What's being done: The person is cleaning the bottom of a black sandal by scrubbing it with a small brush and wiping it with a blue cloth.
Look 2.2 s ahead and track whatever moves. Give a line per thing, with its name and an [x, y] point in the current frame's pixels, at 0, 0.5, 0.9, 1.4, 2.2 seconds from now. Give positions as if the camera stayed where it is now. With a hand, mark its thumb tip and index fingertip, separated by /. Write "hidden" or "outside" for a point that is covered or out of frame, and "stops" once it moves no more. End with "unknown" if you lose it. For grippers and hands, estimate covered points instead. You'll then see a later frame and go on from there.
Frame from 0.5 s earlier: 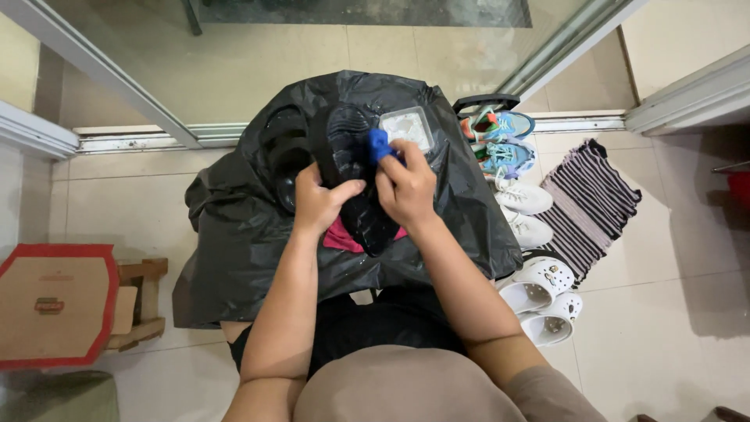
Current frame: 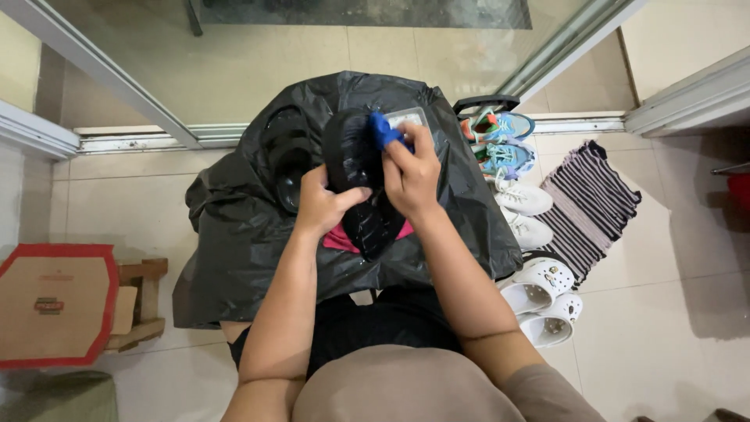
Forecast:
blue cloth: [384, 130] [388, 126] [393, 145] [388, 152] [398, 157]
right hand: [390, 147]/[383, 149] [391, 148]/[381, 143] [400, 160]/[391, 154] [397, 166]/[381, 157] [412, 164]/[402, 149]

